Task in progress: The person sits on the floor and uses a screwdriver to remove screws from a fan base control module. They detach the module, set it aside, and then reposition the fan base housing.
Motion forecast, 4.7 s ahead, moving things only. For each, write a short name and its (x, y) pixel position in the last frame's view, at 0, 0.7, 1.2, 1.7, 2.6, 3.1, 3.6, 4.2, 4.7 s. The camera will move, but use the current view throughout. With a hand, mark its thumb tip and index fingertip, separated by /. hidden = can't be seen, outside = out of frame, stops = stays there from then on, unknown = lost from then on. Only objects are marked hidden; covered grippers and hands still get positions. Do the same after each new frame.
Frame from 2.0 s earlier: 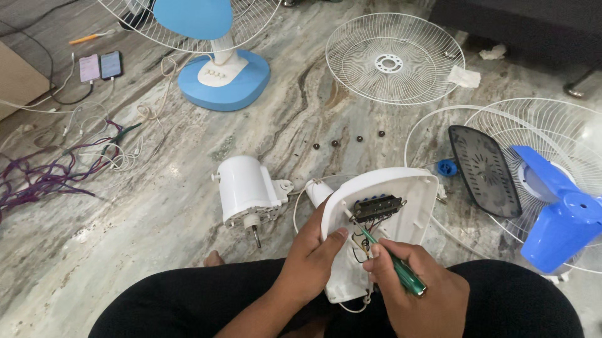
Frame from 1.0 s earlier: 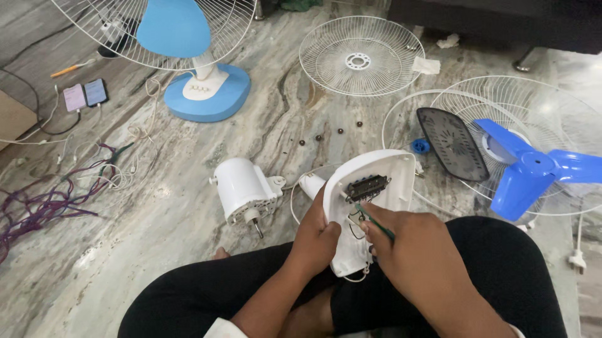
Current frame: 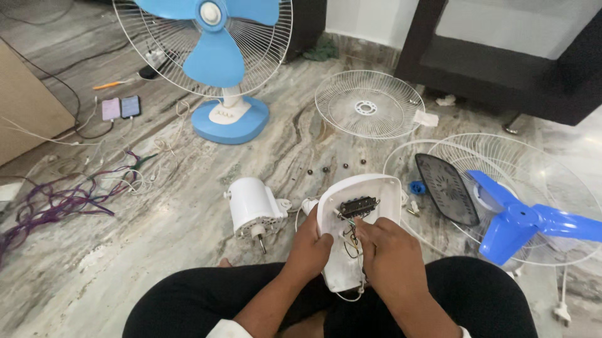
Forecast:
green-handled screwdriver: (352, 223) (353, 187) (352, 194) (349, 197) (344, 197) (361, 192) (356, 197) stops
white plastic fan base housing: (356, 228) (349, 190) (351, 193) (348, 194) (342, 205) (345, 201) stops
left hand: (327, 237)/(327, 202) (325, 183)/(322, 170) (335, 194)/(330, 179) (335, 198)/(320, 174) (315, 188)/(316, 169) (319, 188)/(322, 167) (317, 186)/(320, 172) (320, 186)/(322, 171) (322, 185)/(323, 172)
right hand: (360, 235)/(354, 223) (350, 191)/(354, 186) (354, 199)/(358, 195) (349, 204)/(352, 196) (342, 214)/(340, 192) (343, 195)/(343, 179) (342, 194)/(349, 187) stops

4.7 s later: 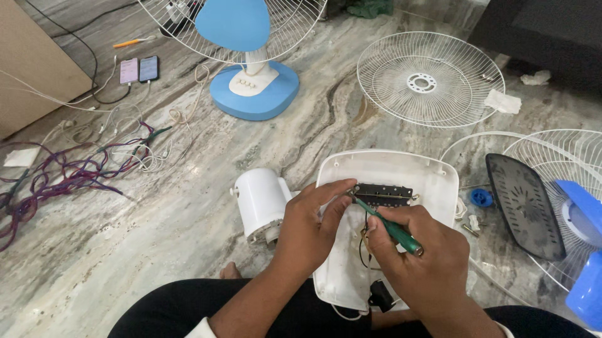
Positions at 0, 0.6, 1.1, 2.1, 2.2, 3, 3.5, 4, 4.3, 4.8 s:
green-handled screwdriver: (391, 228) (385, 231) (382, 231) (389, 228) (387, 227) (387, 231) (385, 230) (384, 228) (382, 220) (378, 228)
right hand: (374, 221)/(384, 212) (367, 227)/(381, 218) (370, 234)/(383, 221) (375, 231)/(382, 213) (375, 231)/(383, 214) (371, 231)/(378, 221) (369, 231)/(382, 218) (371, 229)/(377, 217) (375, 227)/(383, 211) (368, 233)/(372, 219)

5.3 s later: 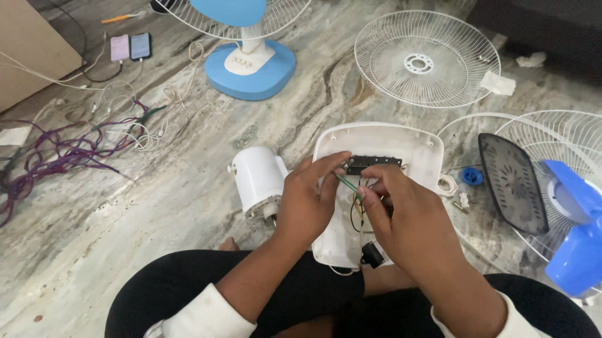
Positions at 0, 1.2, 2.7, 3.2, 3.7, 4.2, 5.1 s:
green-handled screwdriver: (357, 191) (394, 130) (405, 136) (378, 132) (344, 160) (340, 162) (323, 217)
white plastic fan base housing: (374, 195) (376, 208) (374, 219) (384, 209) (375, 203) (373, 201) (357, 217)
left hand: (336, 178)/(347, 155) (356, 164)/(362, 156) (357, 170)/(360, 160) (280, 117)/(279, 112) (224, 167)/(224, 160) (226, 168)/(226, 167) (345, 149)/(354, 144)
right hand: (361, 196)/(368, 177) (390, 130)/(396, 111) (404, 127)/(407, 115) (372, 148)/(377, 148) (360, 171)/(359, 157) (356, 173)/(351, 155) (346, 213)/(333, 200)

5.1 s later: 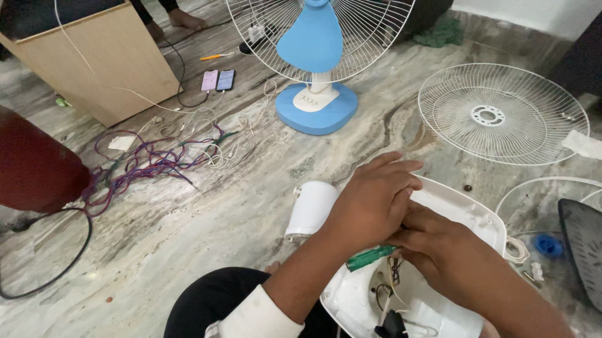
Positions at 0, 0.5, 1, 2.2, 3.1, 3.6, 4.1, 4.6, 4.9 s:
green-handled screwdriver: (374, 255) (480, 182) (498, 178) (476, 194) (473, 198) (486, 199) (482, 194) (477, 197) (477, 197)
white plastic fan base housing: (412, 263) (412, 265) (424, 271) (417, 266) stops
left hand: (407, 191)/(416, 187) (414, 212)/(410, 206) (450, 252)/(454, 230) (434, 233)/(437, 213) stops
right hand: (400, 256)/(387, 240) (474, 203)/(460, 189) (477, 204)/(517, 142) (463, 210)/(482, 159) (466, 203)/(473, 172) (475, 196)/(487, 167) (484, 192)/(495, 157) (479, 195)/(492, 166) (473, 195)/(491, 169)

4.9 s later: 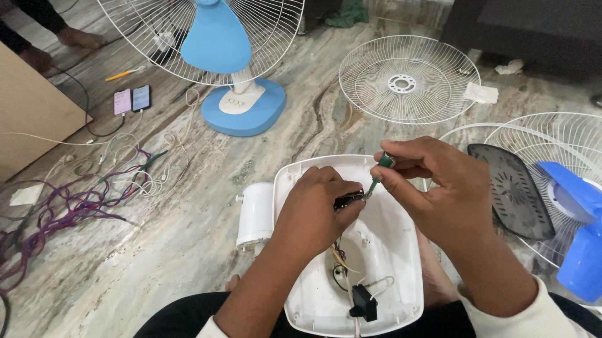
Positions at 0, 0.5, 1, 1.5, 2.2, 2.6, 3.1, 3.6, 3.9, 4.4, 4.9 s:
green-handled screwdriver: (379, 172) (378, 171) (389, 168) (384, 171) (380, 173) (378, 171) (383, 171) (386, 167) (387, 168) (393, 165) (385, 169)
right hand: (376, 171)/(384, 144) (369, 179)/(383, 151) (388, 165)/(405, 142) (382, 173)/(394, 148) (381, 171)/(387, 144) (373, 171)/(379, 141) (381, 167)/(388, 149) (382, 168)/(393, 144) (381, 169)/(397, 141) (389, 164)/(408, 140) (380, 167)/(401, 145)

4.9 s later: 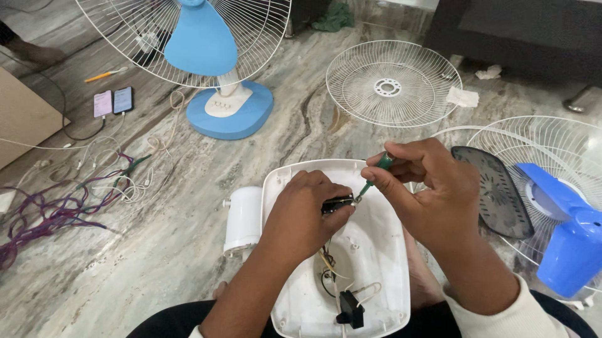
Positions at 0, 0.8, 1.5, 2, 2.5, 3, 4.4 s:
green-handled screwdriver: (375, 174) (372, 172) (371, 172) (409, 144) (383, 157) (379, 163) (371, 172)
right hand: (370, 172)/(389, 150) (366, 175)/(385, 151) (370, 177)/(368, 145) (420, 135)/(436, 122) (382, 164)/(391, 130) (381, 163)/(396, 131) (363, 170)/(377, 146)

